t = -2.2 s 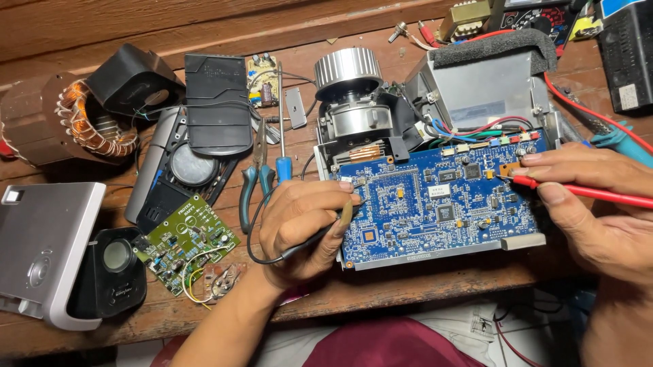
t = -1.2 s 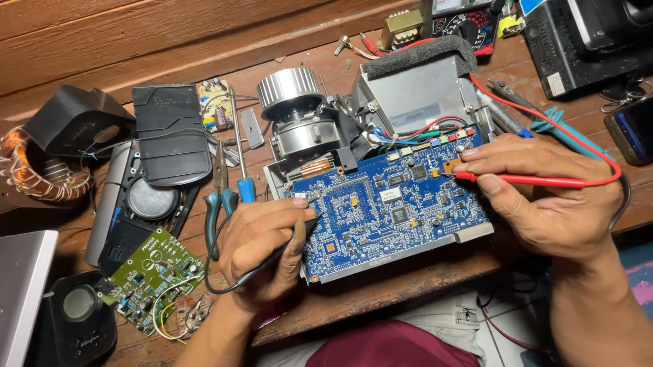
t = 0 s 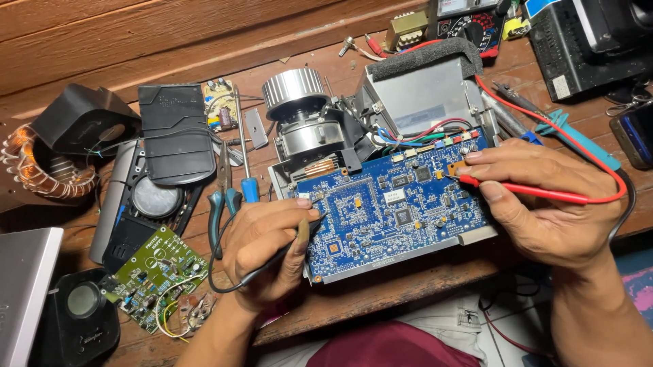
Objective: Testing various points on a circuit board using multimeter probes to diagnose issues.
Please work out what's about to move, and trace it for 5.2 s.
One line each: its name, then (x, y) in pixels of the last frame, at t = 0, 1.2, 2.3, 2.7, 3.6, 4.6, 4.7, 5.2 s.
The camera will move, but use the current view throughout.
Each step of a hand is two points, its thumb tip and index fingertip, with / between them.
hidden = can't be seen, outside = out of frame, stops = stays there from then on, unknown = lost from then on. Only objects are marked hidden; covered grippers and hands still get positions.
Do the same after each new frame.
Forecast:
black multimeter probe: (282, 252) (276, 261) (256, 247) (271, 240) stops
left hand: (299, 243)/(291, 241) (294, 247)/(292, 249) (276, 231)/(261, 234) (294, 219)/(283, 227) stops

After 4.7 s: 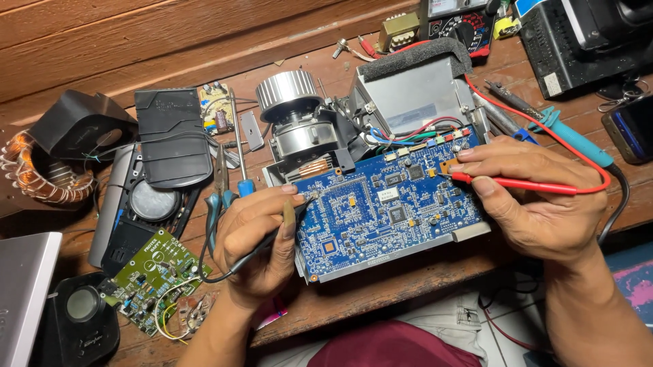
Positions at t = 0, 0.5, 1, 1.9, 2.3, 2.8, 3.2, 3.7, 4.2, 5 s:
black multimeter probe: (268, 239) (268, 238) (273, 279) (278, 275) (277, 274) (266, 262) (265, 254) (271, 253) stops
left hand: (286, 226)/(276, 225) (288, 224)/(276, 224) (290, 265)/(282, 265) (299, 252)/(289, 260) (294, 257)/(289, 260) (281, 248)/(283, 256) (281, 239)/(285, 247) (289, 243)/(285, 239) stops

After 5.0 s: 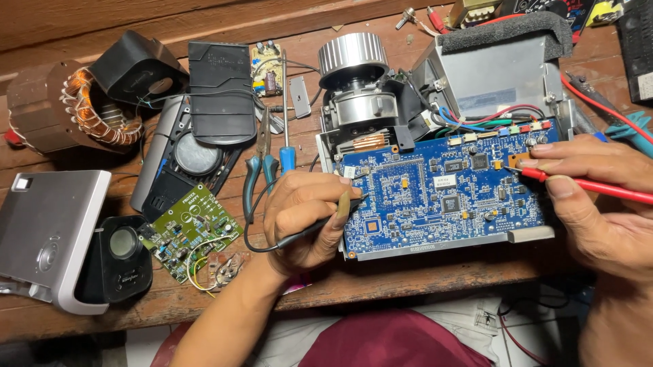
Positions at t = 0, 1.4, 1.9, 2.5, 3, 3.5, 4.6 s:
red multimeter probe: (589, 186) (590, 185) (589, 184) (596, 190) (597, 189) (621, 178) (601, 155)
right hand: (554, 173)/(538, 165) (556, 174)/(538, 165) (554, 173)/(537, 164) (549, 170)/(540, 164) (553, 173)/(545, 162) (570, 164)/(560, 156) (550, 151)/(540, 154)

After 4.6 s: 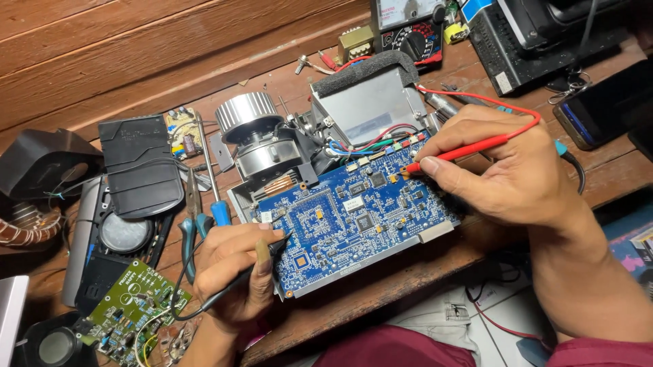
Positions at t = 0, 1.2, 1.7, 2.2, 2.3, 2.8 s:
red multimeter probe: (459, 153) (458, 154) (477, 171) (447, 196) (445, 197) (441, 199)
right hand: (423, 157)/(418, 161) (421, 159)/(420, 164) (438, 158)/(433, 153) (414, 183)/(412, 171) stops

